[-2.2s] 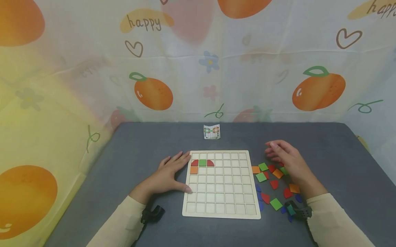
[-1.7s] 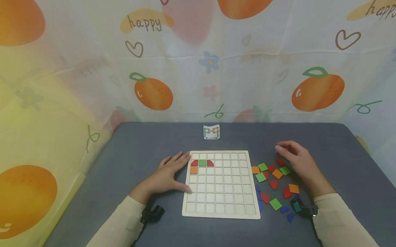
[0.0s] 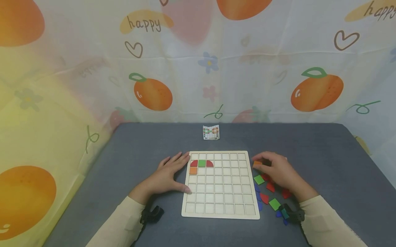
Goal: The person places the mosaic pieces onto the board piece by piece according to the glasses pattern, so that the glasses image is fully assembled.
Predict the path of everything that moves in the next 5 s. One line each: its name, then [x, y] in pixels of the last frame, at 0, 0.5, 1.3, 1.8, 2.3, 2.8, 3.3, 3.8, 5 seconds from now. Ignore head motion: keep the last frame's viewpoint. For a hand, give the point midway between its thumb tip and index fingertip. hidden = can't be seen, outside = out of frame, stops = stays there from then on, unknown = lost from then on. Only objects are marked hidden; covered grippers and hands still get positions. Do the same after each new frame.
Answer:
orange square tile: [257, 164] [256, 160] [237, 166] [225, 171] [213, 169] [210, 170] stops
right hand: [247, 163] [249, 160] [233, 165] [222, 169] [212, 167] [208, 168] [207, 166] [205, 163] [246, 148]

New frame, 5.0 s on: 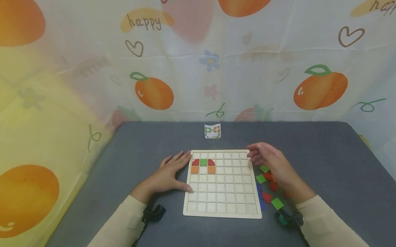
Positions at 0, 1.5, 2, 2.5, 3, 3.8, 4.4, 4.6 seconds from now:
red quarter-circle tile: [278, 165] [278, 165] [279, 165] [279, 161] [265, 160] [230, 181] [210, 180] [206, 180]
right hand: [248, 148] [270, 165] [272, 166] [270, 163] [258, 161] [227, 180] [207, 179] [204, 177]

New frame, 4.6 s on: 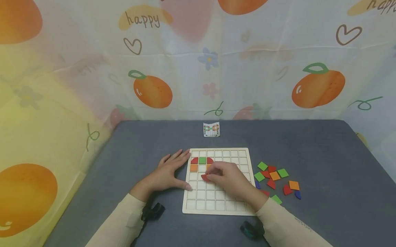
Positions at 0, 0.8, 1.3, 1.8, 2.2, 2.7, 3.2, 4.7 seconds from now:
red quarter-circle tile: [205, 178] [193, 176] stops
right hand: [203, 176] [190, 173] [190, 174] [187, 171] [194, 161] [206, 155] [226, 151] [264, 151]

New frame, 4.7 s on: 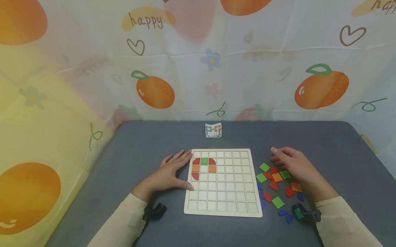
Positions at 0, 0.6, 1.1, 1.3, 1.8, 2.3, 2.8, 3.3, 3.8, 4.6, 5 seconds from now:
green square tile: [265, 167] [265, 167] [259, 171] [258, 171] [260, 172] [255, 165] [244, 169] [229, 172] [218, 173] [204, 175] [203, 176]
right hand: [266, 152] [258, 161] [255, 167] [254, 170] [255, 172] [251, 165] [241, 166] [227, 171] [217, 173] [201, 171] [201, 173]

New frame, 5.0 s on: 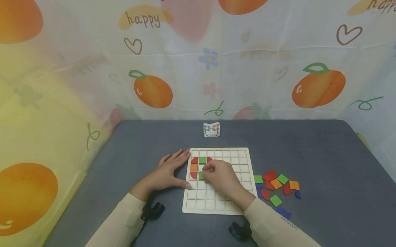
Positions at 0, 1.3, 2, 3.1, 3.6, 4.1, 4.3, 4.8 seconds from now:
red quarter-circle tile: [271, 175] [271, 175] [271, 175] [271, 175] [271, 175] [275, 169] [275, 168] [273, 163]
right hand: [199, 172] [200, 163] [225, 156] [263, 157] [264, 173] [267, 172] [267, 171] [264, 165]

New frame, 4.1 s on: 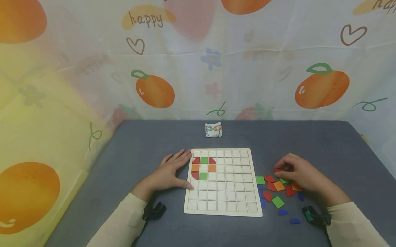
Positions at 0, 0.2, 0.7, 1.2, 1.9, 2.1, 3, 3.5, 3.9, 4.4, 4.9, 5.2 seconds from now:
red quarter-circle tile: [278, 170] [277, 169] [275, 164] [271, 161] [253, 168] [246, 172] [218, 177] [211, 176] stops
right hand: [270, 173] [269, 172] [266, 166] [263, 162] [249, 167] [242, 171] [214, 177] [208, 175] [207, 174] [209, 168] [222, 159] [235, 156]

